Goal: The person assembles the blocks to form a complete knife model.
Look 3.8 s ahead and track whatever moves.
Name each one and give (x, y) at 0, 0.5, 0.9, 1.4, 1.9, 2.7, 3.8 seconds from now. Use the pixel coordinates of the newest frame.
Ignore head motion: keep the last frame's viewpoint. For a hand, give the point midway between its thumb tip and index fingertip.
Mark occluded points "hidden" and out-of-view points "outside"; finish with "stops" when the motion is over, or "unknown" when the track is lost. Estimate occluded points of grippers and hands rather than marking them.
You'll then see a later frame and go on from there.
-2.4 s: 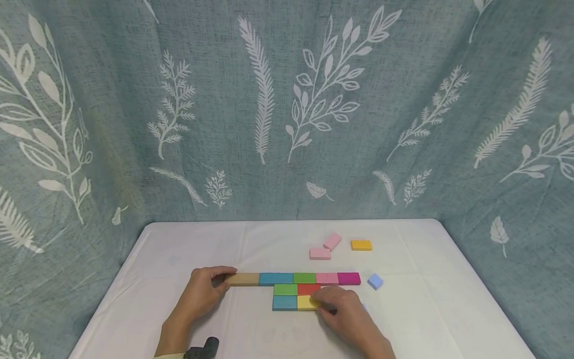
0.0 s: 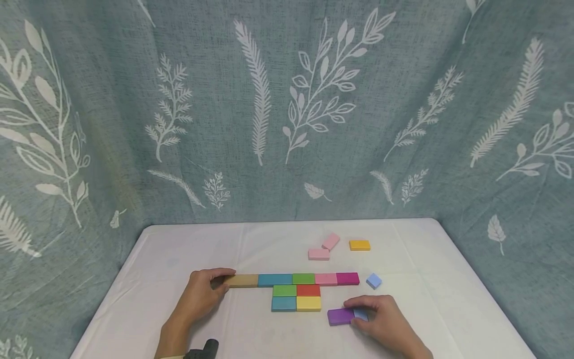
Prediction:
purple rectangular block: (341, 316) (329, 307) (301, 313) (283, 315) stops
right hand: (333, 309) (322, 302) (297, 306) (277, 308) (275, 312) stops

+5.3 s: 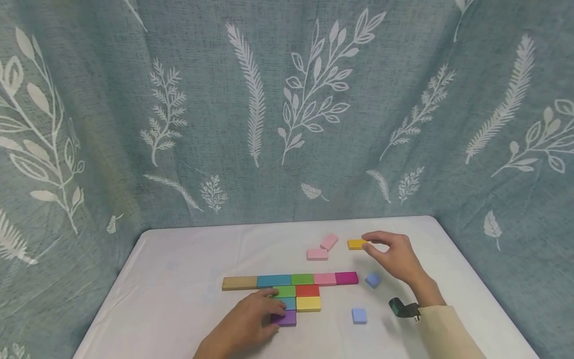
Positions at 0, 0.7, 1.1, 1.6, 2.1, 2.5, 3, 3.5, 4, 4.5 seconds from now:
orange-yellow rectangular block: (358, 244) (358, 244) (357, 244) (358, 244) (366, 252) (361, 277) (335, 299) (316, 312) (309, 317) (309, 317)
right hand: (349, 240) (351, 236) (348, 238) (350, 241) (359, 250) (354, 274) (329, 294) (309, 308) (302, 312) (299, 312)

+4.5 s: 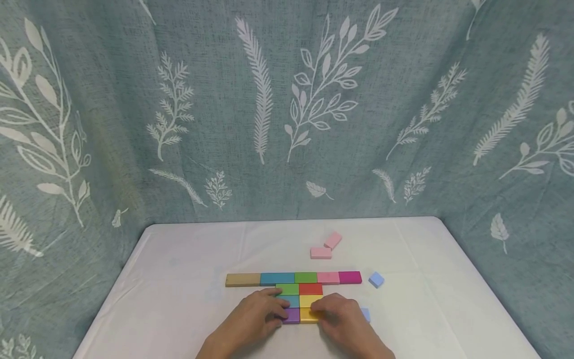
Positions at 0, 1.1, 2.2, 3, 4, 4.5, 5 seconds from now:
pink rectangular block: (333, 240) (333, 240) (332, 240) (336, 244) (374, 279) (351, 285) (336, 288)
right hand: (302, 310) (303, 306) (319, 233) (328, 241) (367, 274) (344, 280) (330, 282)

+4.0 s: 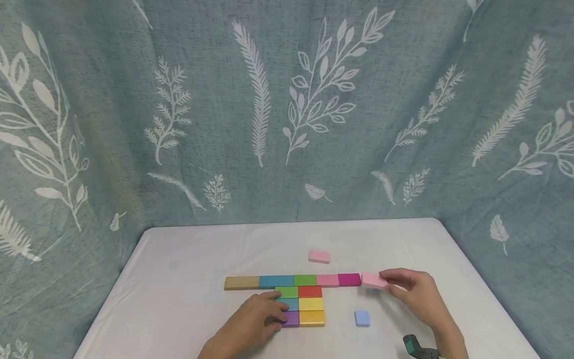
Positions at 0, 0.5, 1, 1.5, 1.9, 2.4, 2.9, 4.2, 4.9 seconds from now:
pink rectangular block: (374, 281) (351, 288) (336, 291) stops
right hand: (366, 277) (343, 282) (329, 285) (327, 287) (326, 289) (324, 289) (323, 288) (314, 247) (312, 253)

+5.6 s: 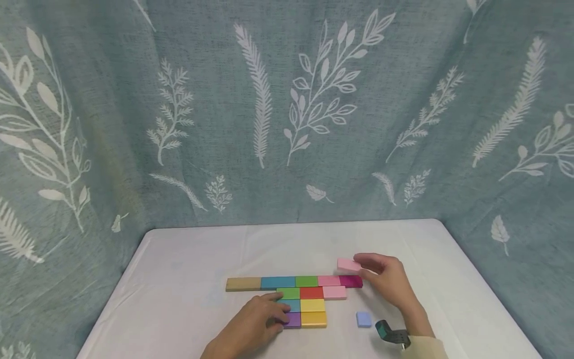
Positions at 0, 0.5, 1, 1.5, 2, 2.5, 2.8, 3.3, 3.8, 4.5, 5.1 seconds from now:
pink rectangular block: (350, 265) (381, 286) (357, 298) (338, 304) stops
small light blue square block: hidden (378, 282) (378, 282) (378, 282) (378, 282) (378, 282) (378, 282) (378, 282) (377, 283) (377, 284) (357, 287)
right hand: (343, 261) (372, 281) (350, 292) (333, 296) (330, 298) (327, 297) (328, 296) (354, 275) (366, 276) (365, 277) (343, 281)

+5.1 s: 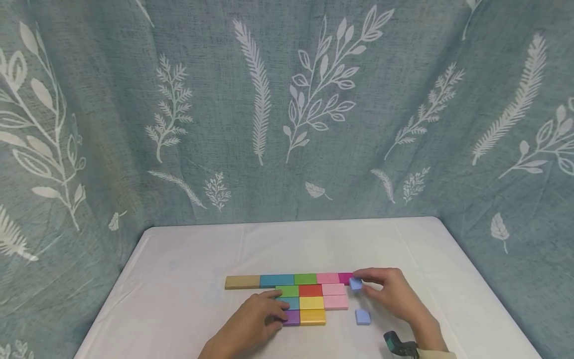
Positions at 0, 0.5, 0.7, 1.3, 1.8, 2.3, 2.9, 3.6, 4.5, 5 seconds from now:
small light blue square block: (363, 316) (363, 316) (363, 316) (363, 316) (363, 316) (363, 316) (363, 316) (363, 316) (355, 314) (336, 314)
right hand: (343, 278) (339, 282) (338, 282) (336, 283) (334, 284) (345, 283) (379, 298) (354, 302) (341, 308) (321, 308)

